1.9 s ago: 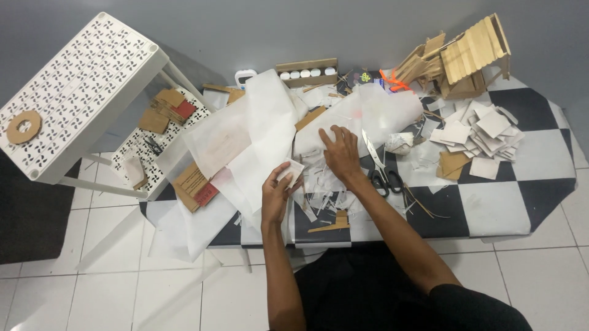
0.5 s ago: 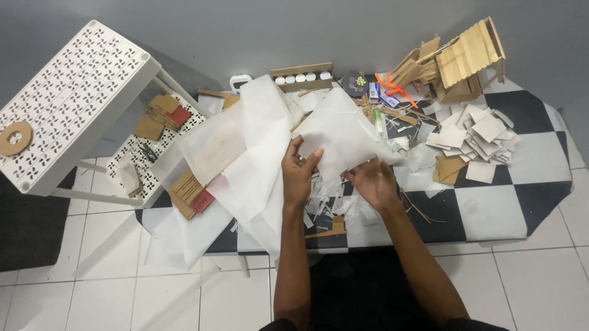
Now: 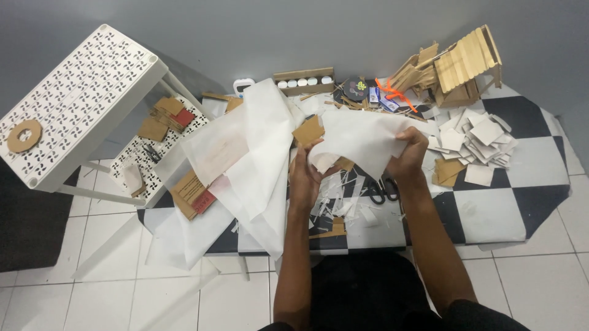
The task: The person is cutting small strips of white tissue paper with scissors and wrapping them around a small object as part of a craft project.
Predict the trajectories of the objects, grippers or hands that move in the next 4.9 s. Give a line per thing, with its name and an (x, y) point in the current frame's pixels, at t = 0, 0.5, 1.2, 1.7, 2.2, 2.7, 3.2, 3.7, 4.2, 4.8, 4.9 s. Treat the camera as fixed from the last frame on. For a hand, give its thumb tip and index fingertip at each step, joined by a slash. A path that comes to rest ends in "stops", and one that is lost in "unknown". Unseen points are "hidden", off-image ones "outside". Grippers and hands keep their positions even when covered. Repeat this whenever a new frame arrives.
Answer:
black-handled scissors: (380, 185) (380, 185) (380, 185) (380, 185) (380, 185) (380, 178) (381, 173) (379, 175) (372, 190) (363, 182) (361, 182)
white tissue paper sheet: (359, 138) (381, 124) (351, 139) (315, 133) (324, 119) (355, 122) (342, 126) (342, 125) (335, 119) stops
small white cardboard square: (323, 161) (323, 164) hidden hidden hidden hidden (329, 184) stops
left hand: (300, 144)/(322, 139) (337, 162)/(334, 152) (348, 172)/(338, 164) (332, 145)/(325, 148) (368, 185)/(349, 168) (345, 137)/(327, 128) (342, 144)/(338, 123) (348, 146)/(342, 122) (341, 142)/(334, 116) (340, 150)/(336, 124) (340, 151)/(337, 124)
right hand: (397, 131)/(390, 117) (411, 120)/(412, 106) (356, 129)/(349, 114) (344, 139)/(350, 124) (350, 96)/(348, 79) (358, 124)/(361, 109) (372, 187)/(380, 179) (373, 194)/(378, 176) (372, 218)/(370, 191) (357, 203)/(354, 183) (355, 201)/(350, 183)

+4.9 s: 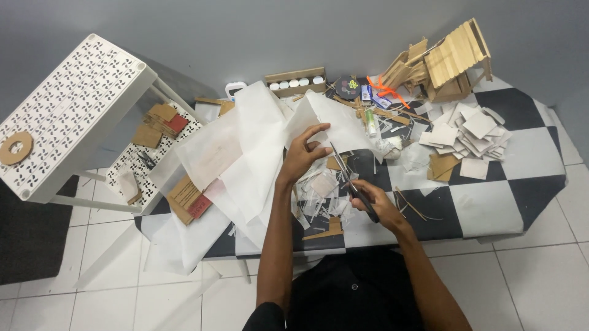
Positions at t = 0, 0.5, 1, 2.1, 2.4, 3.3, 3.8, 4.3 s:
black-handled scissors: (351, 182) (350, 177) (349, 176) (360, 191) (364, 196) stops
white tissue paper sheet: (329, 122) (330, 123) (331, 123) (337, 135) (344, 133) (364, 49) (345, 125) (345, 133)
small white cardboard square: (323, 185) (323, 185) (323, 185) hidden hidden (288, 99) (318, 149) (321, 156)
left hand: (332, 152)/(328, 125) (333, 152)/(330, 124) (331, 152)/(329, 123) (334, 159)/(326, 144) (326, 183)/(314, 179) (285, 98)/(283, 97) (312, 144)/(310, 142) (298, 149)/(313, 146)
right hand: (348, 201)/(344, 183) (346, 197)/(344, 180) (346, 199)/(345, 181) (357, 147)/(349, 150) (353, 146)/(367, 139) (374, 59)/(380, 37) (351, 150)/(351, 149) (356, 159)/(358, 143)

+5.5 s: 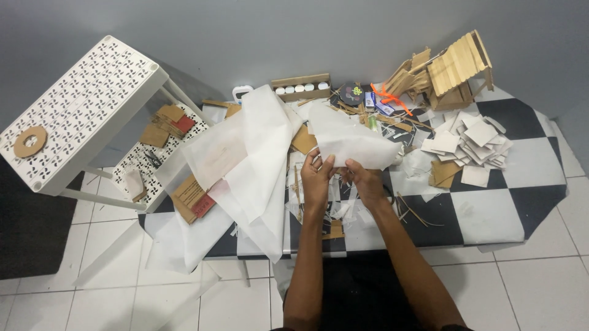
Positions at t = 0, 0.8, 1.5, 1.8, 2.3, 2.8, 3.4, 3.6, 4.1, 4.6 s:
black-handled scissors: hidden hidden hidden hidden hidden hidden hidden (371, 181) (370, 191) (356, 191)
white tissue paper sheet: (350, 140) (350, 138) (350, 137) (351, 138) (351, 138) (351, 139) (350, 138) (347, 135) (345, 128) (338, 126)
left hand: (333, 156)/(324, 145) (331, 154)/(316, 153) (331, 155)/(312, 140) (332, 156)/(328, 147) (331, 156)/(327, 140) (342, 164)/(327, 140) (335, 158)/(323, 139) (334, 155)/(321, 137) (329, 145)/(316, 128) (317, 143)/(303, 128)
right hand: (343, 158)/(342, 154) (347, 157)/(353, 147) (345, 157)/(352, 148) (348, 157)/(352, 150) (349, 158)/(350, 149) (348, 156)/(352, 146) (338, 173)/(345, 162) (364, 193)/(372, 186) (362, 197)/(372, 193) (357, 209)/(351, 189)

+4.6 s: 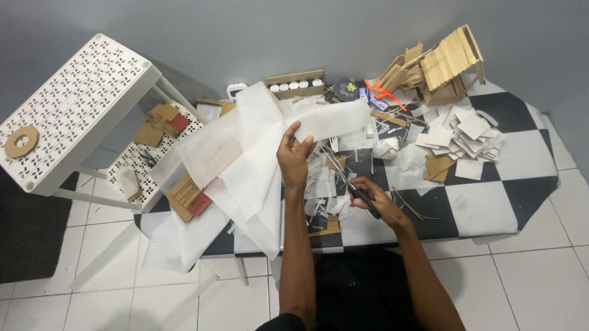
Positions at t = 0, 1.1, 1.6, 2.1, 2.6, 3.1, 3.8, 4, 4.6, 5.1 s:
black-handled scissors: (350, 183) (346, 171) (345, 171) (347, 172) (348, 170) (345, 166) (344, 165) (345, 167) (343, 162) (346, 161)
white tissue paper sheet: (331, 120) (335, 129) (335, 129) (337, 129) (338, 130) (338, 131) (338, 132) (338, 133) (340, 135) (346, 131)
left hand: (311, 138)/(297, 123) (318, 148)/(307, 132) (318, 148)/(306, 131) (321, 149)/(309, 132) (322, 150)/(310, 131) (325, 153)/(320, 134) (325, 154)/(320, 134) (325, 155)/(320, 136) (325, 154)/(320, 135) (329, 154)/(324, 133)
right hand: (352, 202)/(346, 183) (346, 190)/(344, 173) (346, 189)/(342, 173) (347, 191)/(344, 174) (347, 190)/(347, 174) (342, 184)/(341, 170) (341, 182)/(341, 168) (341, 184)/(343, 169) (339, 180)/(340, 165) (341, 176)/(341, 162)

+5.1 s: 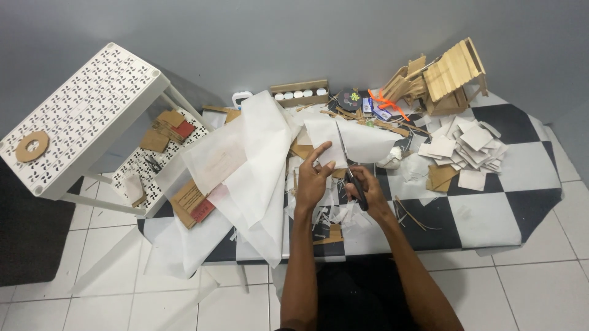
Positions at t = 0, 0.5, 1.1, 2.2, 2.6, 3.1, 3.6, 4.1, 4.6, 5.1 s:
black-handled scissors: (350, 170) (349, 172) (374, 180) (352, 172) (350, 166) (338, 169) (343, 181) stops
white tissue paper sheet: (350, 141) (348, 145) (322, 173) (314, 161) (321, 152) (329, 141) stops
small white cardboard square: hidden hidden (309, 159) (312, 168) (313, 162) (307, 151) (313, 155) (315, 153) (313, 146) (315, 153)
small white tissue paper piece: hidden hidden hidden hidden hidden (309, 151) (314, 155) (322, 157) (315, 146) (317, 153)
left hand: (332, 164)/(328, 142) (332, 166)/(328, 144) (304, 166)/(315, 146) (308, 172)/(323, 156) (306, 167)/(321, 151) (307, 161)/(313, 138) (313, 160)/(313, 141) (312, 157)/(303, 137) (304, 149)/(295, 138) (305, 156)/(311, 148)
right hand: (344, 185)/(345, 171) (344, 190)/(346, 177) (385, 196)/(377, 187) (361, 188)/(352, 174) (355, 183)/(349, 169) (344, 179)/(340, 165) (323, 158)/(324, 152) (333, 159)/(331, 157) (326, 148)/(324, 133) (323, 157)/(324, 149)

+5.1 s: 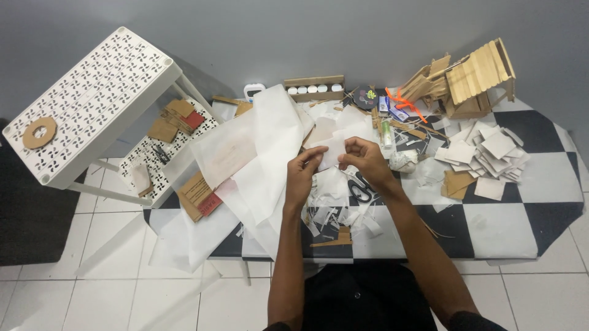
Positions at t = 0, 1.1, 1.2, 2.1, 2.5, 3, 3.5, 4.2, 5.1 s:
black-handled scissors: (356, 184) (360, 180) (361, 175) (353, 179) (353, 178) (353, 172) (358, 168) (363, 166) (364, 168)
small white cardboard square: (329, 154) (308, 129) (314, 137) (329, 157) (329, 157) (329, 159) (327, 167) (324, 168) hidden
small white tissue paper piece: (331, 154) (310, 128) (316, 136) (331, 156) (332, 156) (331, 158) (329, 166) (326, 167) hidden
left hand: (319, 157)/(325, 149) (308, 135)/(299, 121) (312, 144)/(304, 131) (330, 163)/(324, 148) (330, 163)/(324, 148) (327, 163)/(320, 150) (329, 173)/(323, 163) (326, 173)/(321, 163) (320, 169)/(313, 156)
right hand: (337, 158)/(338, 150) (360, 195)/(358, 171) (354, 199)/(353, 173) (347, 195)/(346, 176) (348, 196)/(347, 178) (345, 190)/(354, 172) (364, 188)/(368, 172) (366, 179)/(368, 174) (407, 172)/(403, 187)

